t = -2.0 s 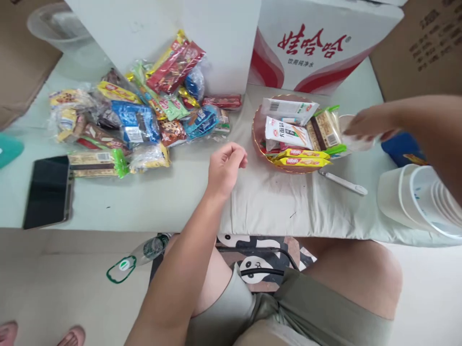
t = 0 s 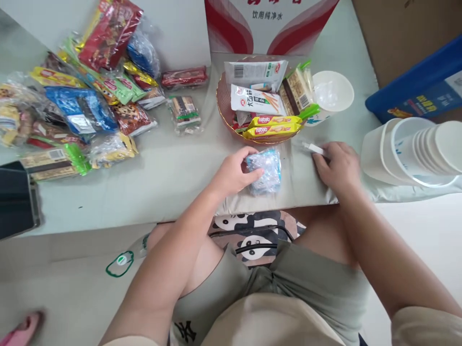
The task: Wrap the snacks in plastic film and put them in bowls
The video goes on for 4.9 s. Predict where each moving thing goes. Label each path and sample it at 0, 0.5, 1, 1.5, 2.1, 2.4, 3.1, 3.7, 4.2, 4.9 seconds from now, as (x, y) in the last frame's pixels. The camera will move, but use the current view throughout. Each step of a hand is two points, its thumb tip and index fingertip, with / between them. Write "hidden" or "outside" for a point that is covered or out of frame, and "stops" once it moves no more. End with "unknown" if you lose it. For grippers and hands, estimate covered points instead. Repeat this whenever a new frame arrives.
blue snack packets: (264, 171) (260, 171) (260, 172) (262, 171) (263, 173) (259, 178) (258, 173) (257, 176) (263, 178) (260, 181)
clear plastic film: (264, 171) (260, 171) (260, 172) (262, 171) (263, 173) (262, 174) (277, 170) (246, 165) (252, 168) (251, 176)
white utility knife: (318, 150) (275, 182) (270, 185) (307, 197) (326, 162) (340, 165) stops
left hand: (263, 172)/(259, 159) (258, 160)/(257, 163) (257, 175)/(258, 156) (254, 170)/(260, 155) (254, 167)/(256, 163) (245, 164)/(248, 163) (236, 166)/(236, 170) (207, 142)/(206, 145) (245, 174)/(248, 174) (248, 196)/(245, 198)
right hand: (317, 155)/(317, 151) (271, 187)/(268, 196) (265, 190)/(267, 203) (302, 197)/(298, 212) (313, 170)/(315, 157) (269, 186)/(264, 175) (309, 162)/(318, 162) (281, 182)/(270, 174) (282, 186)/(272, 188) (266, 188)/(258, 170)

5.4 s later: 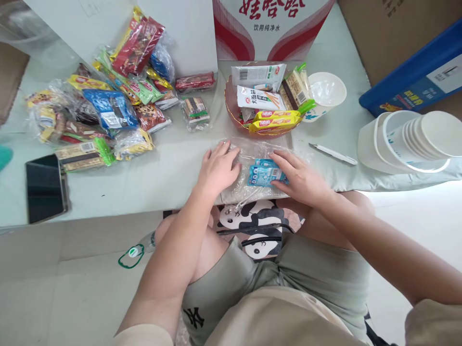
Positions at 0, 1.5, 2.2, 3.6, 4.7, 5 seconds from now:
blue snack packets: (266, 173) (280, 68) (284, 88) stops
clear plastic film: (251, 171) (266, 167) (263, 169) (258, 157) (264, 149) (260, 149)
left hand: (237, 163)/(241, 150) (244, 153)/(250, 149) (235, 151)/(239, 145) (223, 127)/(204, 114) (235, 146)/(233, 145) (227, 140)/(228, 139)
right hand: (272, 180)/(266, 157) (287, 80)/(283, 50) (309, 136)/(308, 123) (293, 152)/(287, 159) (306, 150)/(295, 144) (294, 152)/(291, 155)

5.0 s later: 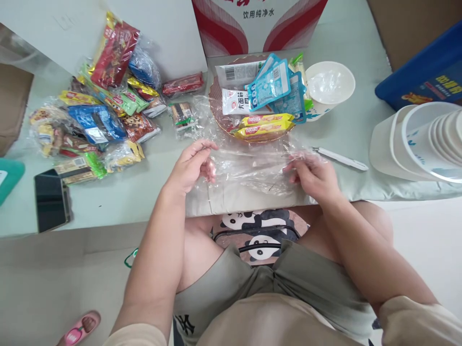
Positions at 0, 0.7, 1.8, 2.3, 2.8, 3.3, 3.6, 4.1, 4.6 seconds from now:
clear plastic film: (250, 159) (246, 171) (257, 165) (263, 171) (257, 193) (254, 188) (255, 186) (259, 180) (259, 168)
left hand: (212, 151)/(215, 149) (198, 136)/(202, 148) (226, 151)/(229, 135) (256, 182)/(257, 178) (248, 181)/(251, 182) (238, 181)/(242, 171) (243, 179)/(236, 144) (249, 172)/(250, 165) (249, 174)/(241, 163)
right hand: (289, 160)/(286, 162) (309, 175)/(292, 172) (270, 181)/(275, 180) (277, 173)/(271, 170) (270, 186)/(263, 190) (280, 177)/(280, 158) (268, 177)/(272, 179) (271, 176)/(269, 172) (272, 178)/(274, 168)

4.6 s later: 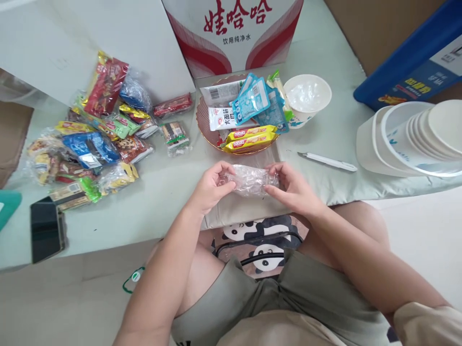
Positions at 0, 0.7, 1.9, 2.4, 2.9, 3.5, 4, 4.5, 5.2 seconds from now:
clear plastic film: (250, 180) (258, 196) (307, 95) stops
white utility knife: (328, 161) (328, 161) (328, 161) (328, 161) (328, 161) (321, 161) (315, 170) (269, 177) (273, 199)
green-edged cracker packets: (174, 135) (174, 135) (174, 135) (178, 135) (195, 170) (248, 191) (248, 184) (244, 177) (242, 176)
clear plastic film: (174, 136) (174, 136) (174, 136) (178, 137) (193, 173) (250, 192) (249, 184) (245, 177) (244, 177)
left hand: (240, 187)/(232, 176) (249, 205)/(250, 206) (193, 156)/(200, 167) (139, 155)/(152, 157) (156, 182)/(191, 168) (250, 198)/(250, 182) (250, 198)/(248, 174) (249, 191)/(242, 165) (245, 185)/(237, 168)

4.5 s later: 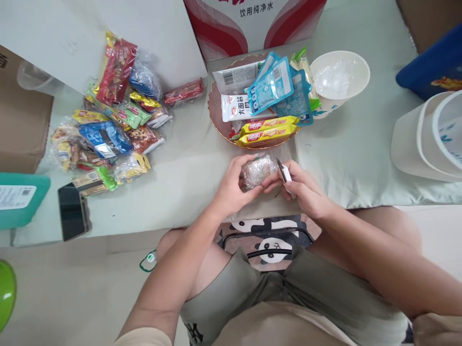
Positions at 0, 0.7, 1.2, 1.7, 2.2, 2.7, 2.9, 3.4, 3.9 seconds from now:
white utility knife: (285, 174) (289, 199) (322, 204) (297, 212) (334, 207) (323, 155) (336, 143) (344, 151) (344, 151)
green-edged cracker packets: (257, 172) (255, 171) (257, 174) (256, 173) (232, 175) (243, 183) (251, 183) (269, 187) (271, 183)
clear plastic film: (258, 172) (257, 172) (261, 176) (258, 173) (240, 175) (249, 181) (255, 181) stops
left hand: (261, 187)/(256, 159) (258, 181)/(249, 162) (261, 182)/(256, 165) (261, 181)/(250, 164) (234, 178)/(221, 171) (247, 181)/(243, 178) (245, 177)/(245, 183) (225, 178)/(223, 178) (236, 178)/(232, 168)
right hand: (279, 182)/(275, 183) (285, 189)/(276, 191) (284, 196)/(288, 194) (273, 196)/(266, 198) (295, 192)/(288, 187) (316, 162)/(324, 158) (321, 154)/(321, 145) (289, 176)/(283, 178) (284, 182)/(274, 169)

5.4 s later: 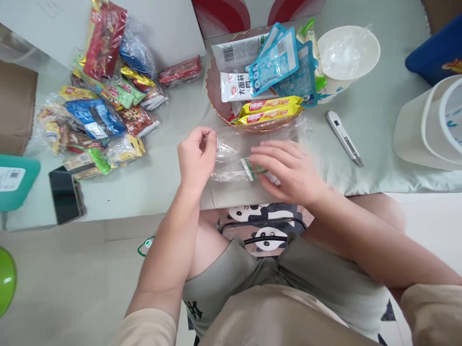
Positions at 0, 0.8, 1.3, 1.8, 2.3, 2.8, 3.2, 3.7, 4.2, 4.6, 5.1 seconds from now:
green-edged cracker packets: (256, 170) (259, 166) (258, 169) (259, 167) (257, 167) (261, 171) (264, 176) (312, 147) (307, 57) (244, 91) (237, 96)
clear plastic film: (242, 156) (265, 150) (241, 164) (235, 158) (244, 168) (243, 167) (246, 164) (255, 166) (263, 166) (258, 168) (258, 168)
left hand: (215, 133)/(217, 140) (237, 166)/(234, 165) (219, 161)/(220, 159) (243, 192)/(241, 201) (254, 178)/(242, 151) (253, 187)/(243, 159) (254, 192)/(246, 154) (252, 184)/(247, 153) (249, 181)/(247, 156) stops
right hand: (265, 176)/(253, 165) (265, 173)/(259, 168) (268, 166)/(260, 155) (289, 166)/(275, 155) (261, 182)/(255, 150) (264, 183)/(262, 167) (264, 186)/(254, 166) (302, 164)/(314, 132) (288, 94)/(298, 38) (259, 91)/(246, 89) (250, 106)/(245, 110)

